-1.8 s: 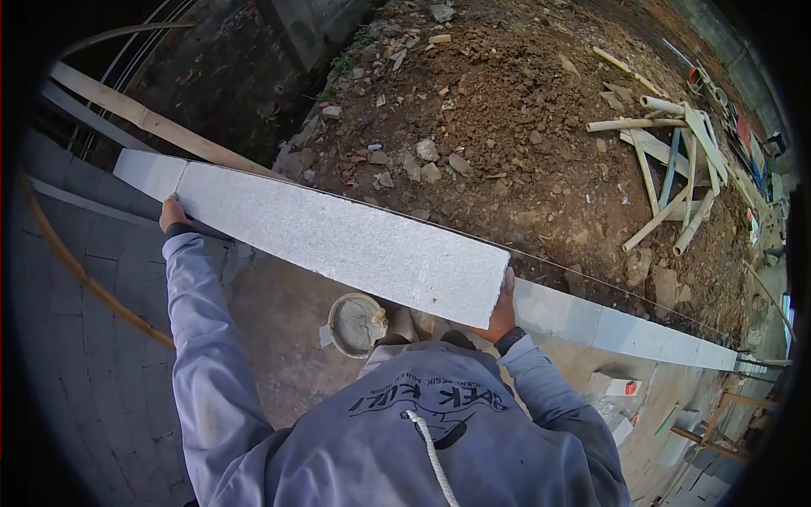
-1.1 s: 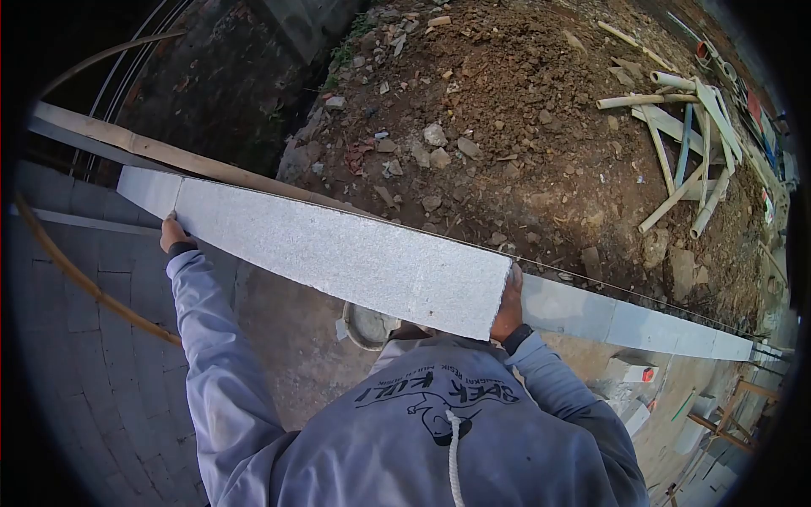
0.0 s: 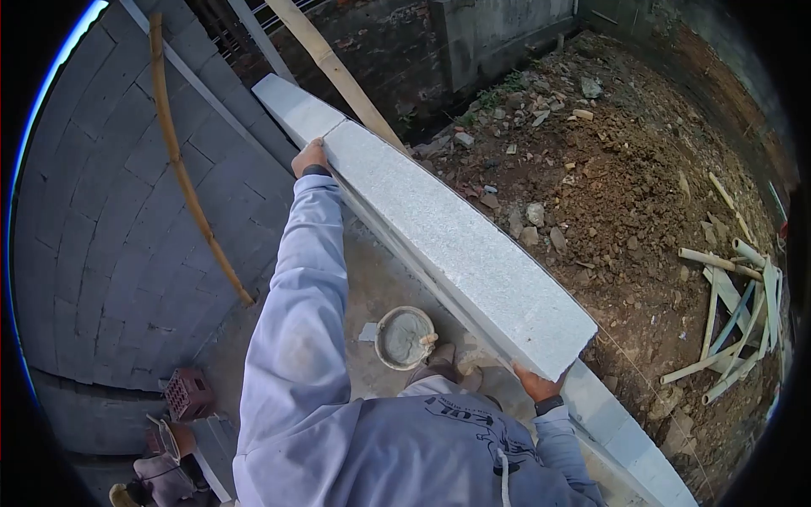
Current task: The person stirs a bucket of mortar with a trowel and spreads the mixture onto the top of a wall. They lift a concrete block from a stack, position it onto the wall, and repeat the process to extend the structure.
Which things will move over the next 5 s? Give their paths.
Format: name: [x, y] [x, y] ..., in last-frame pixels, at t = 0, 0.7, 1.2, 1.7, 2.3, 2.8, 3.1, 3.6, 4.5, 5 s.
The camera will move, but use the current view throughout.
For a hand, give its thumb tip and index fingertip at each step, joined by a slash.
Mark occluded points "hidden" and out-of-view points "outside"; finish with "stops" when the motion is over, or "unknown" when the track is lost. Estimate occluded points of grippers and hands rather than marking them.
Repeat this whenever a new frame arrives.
long white concrete block: [450, 237] [451, 255] [456, 250] [457, 242] stops
round mortar bucket: [405, 337] [405, 337] [405, 337] [405, 337] [405, 337] [405, 337] [405, 337] [405, 337] [403, 346] [462, 405]
left hand: [316, 137]/[316, 148] [311, 134]/[311, 140] [368, 159]/[346, 145] [403, 207]/[404, 190] [399, 207]/[398, 188] [362, 434]/[359, 438] [351, 439]/[349, 442] [392, 428]/[389, 428] [413, 352]/[414, 355] [464, 422]/[471, 428]
right hand: [515, 366]/[535, 340] [521, 360]/[535, 338] [517, 364]/[532, 341] [517, 361]/[532, 341] [516, 362]/[550, 331] [523, 428]/[557, 411] [477, 439]/[499, 415] [498, 440]/[509, 427] [512, 465]/[522, 461] [555, 470]/[563, 460]

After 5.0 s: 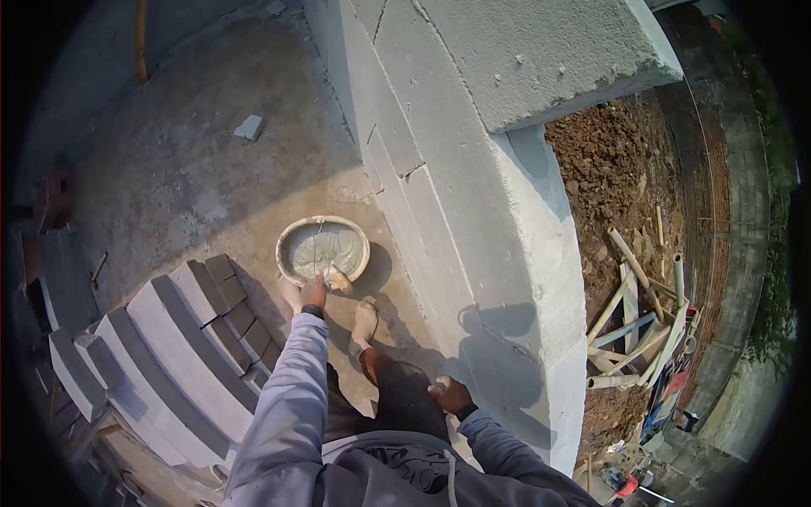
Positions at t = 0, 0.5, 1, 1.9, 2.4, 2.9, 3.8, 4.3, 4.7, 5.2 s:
round mortar bucket: [323, 252] [339, 294] stops
trowel with wooden handle: [332, 273] [332, 273] [328, 311] [352, 314] [410, 415] [602, 263] [593, 474] [589, 349] [558, 315] [406, 344]
left hand: [320, 270]/[325, 284] [310, 308]/[313, 316] [296, 331]/[291, 330] [294, 375]/[294, 376] [302, 410]/[301, 404] [272, 419]/[275, 416] [395, 395]/[385, 389] [296, 385]/[291, 380] [218, 331]/[217, 331] [213, 316]/[211, 317]
right hand: [429, 388]/[440, 377] [366, 335]/[381, 328] [339, 323]/[355, 319] [379, 350]/[390, 333] [434, 427]/[431, 417] [584, 345]/[592, 322] [550, 479]/[567, 473] [558, 397]/[579, 382] [510, 355]/[542, 354] [363, 379]/[395, 364]

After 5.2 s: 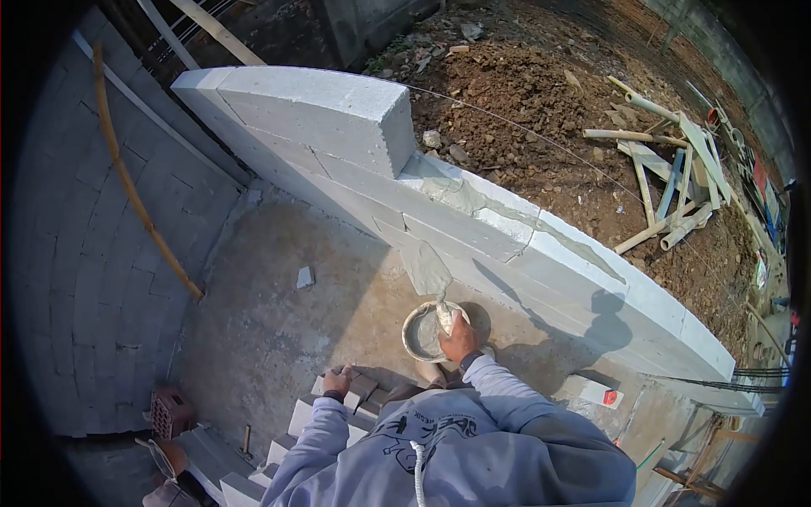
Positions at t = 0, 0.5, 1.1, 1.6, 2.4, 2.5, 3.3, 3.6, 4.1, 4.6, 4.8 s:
trowel with wooden handle: [435, 285] [446, 194] [569, 272] [605, 325] [545, 285] [581, 291] [609, 339] [640, 291] [646, 261] [479, 322] [459, 330]
left hand: [349, 365]/[349, 370] [370, 361]/[372, 366] [412, 342]/[409, 348] [427, 348]/[423, 355] [406, 360]/[402, 366] [409, 362]/[404, 367] [431, 353]/[426, 359] [428, 352]/[425, 359] [427, 358]/[425, 365] [423, 371]/[423, 375] [414, 382]/[416, 385]
right hand: [440, 329]/[453, 310] [447, 204]/[436, 217] [566, 300]/[548, 302] [601, 362]/[586, 362] [551, 323]/[539, 330] [580, 328]/[565, 335] [601, 381]/[598, 385] [632, 353]/[643, 336] [647, 290]/[649, 283] [512, 348]/[519, 337] [473, 340]/[480, 335]

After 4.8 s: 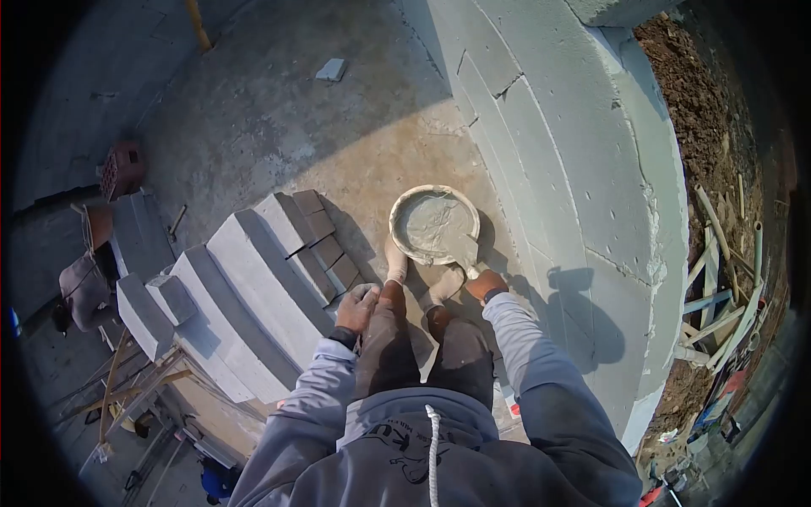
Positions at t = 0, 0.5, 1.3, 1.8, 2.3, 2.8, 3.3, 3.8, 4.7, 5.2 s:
trowel with wooden handle: [466, 257] [446, 237] [647, 132] outside [612, 76] [517, 39] [653, 399] [623, 403] [643, 441] [675, 407]
left hand: [373, 289]/[373, 290] [338, 314]/[337, 318] [295, 209]/[296, 209] [231, 193]/[232, 207] [270, 149]/[271, 157] [256, 181]/[254, 187] [325, 177]/[321, 186] [403, 218]/[393, 222] [466, 241]/[453, 237] [415, 247]/[405, 254]
right hand: [472, 283]/[482, 280] [459, 268]/[470, 260] [548, 189]/[545, 171] outside [443, 32]/[511, 68] [361, 105]/[444, 109] [582, 425]/[615, 422] [572, 414]/[594, 422] [604, 475]/[600, 466] [662, 420]/[649, 424]

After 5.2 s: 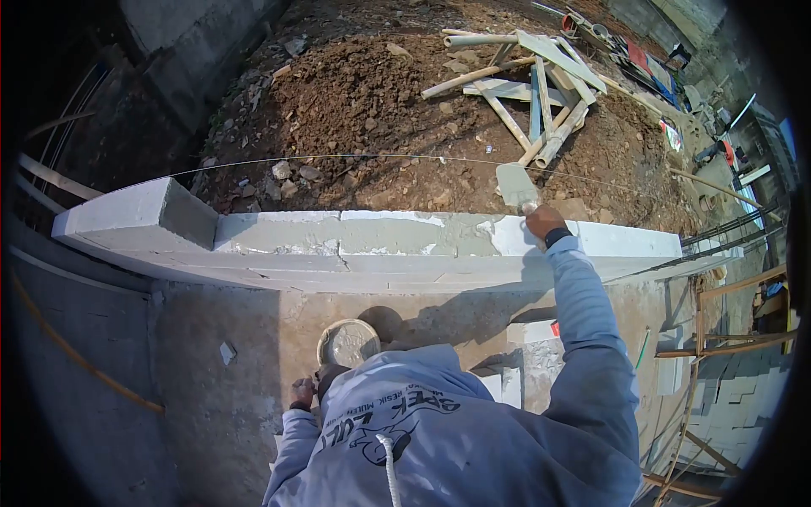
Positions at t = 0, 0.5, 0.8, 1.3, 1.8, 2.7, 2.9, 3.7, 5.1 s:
trowel with wooden handle: [520, 193] [446, 255] [366, 246] [422, 266] [357, 286] [259, 312] [286, 243] [274, 279] [342, 320]
left hand: [308, 375]/[313, 382] [300, 362]/[303, 365] [284, 379]/[290, 382] [277, 411]/[282, 414] [257, 404]/[263, 409] [286, 456]/[294, 457] [315, 438]/[323, 439] [353, 433]/[357, 434] [411, 472]/[418, 471]
right hand: [526, 210]/[536, 222] [446, 288]/[452, 297] [354, 284]/[376, 286] [396, 326]/[406, 327] [336, 348]/[349, 346] [242, 351]/[259, 339] [262, 274]/[283, 270] [274, 283]/[291, 279] [354, 363]/[363, 349]

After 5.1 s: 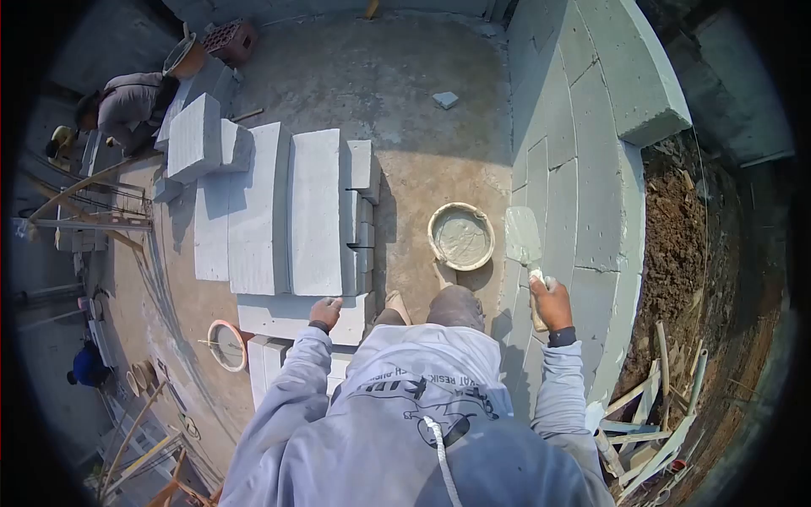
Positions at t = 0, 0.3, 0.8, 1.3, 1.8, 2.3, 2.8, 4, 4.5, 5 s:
trowel with wooden handle: [527, 251] [478, 250] [472, 255] [473, 262] [473, 262] [473, 262] [473, 262] hidden hidden hidden
long white concrete block: [317, 213] [317, 213] [317, 213] [319, 207] [331, 210] [314, 215] [321, 227] [260, 219] [357, 166] [495, 148]
left hand: [340, 300]/[337, 306] [353, 334]/[351, 342] [334, 298]/[335, 309] [315, 305]/[330, 306] [305, 308]/[322, 316] [296, 312]/[315, 316] [332, 319]/[348, 311] [187, 259]/[199, 237] [372, 177]/[395, 178] [443, 195]/[459, 209]
right hand: [535, 282]/[538, 288] [481, 260]/[488, 258] [448, 238]/[453, 232] [322, 128]/[333, 132] [331, 135]/[346, 129] [306, 205]/[284, 196] [316, 216]/[290, 226] [308, 205]/[255, 167] [342, 173]/[341, 112] [483, 208]/[521, 148]

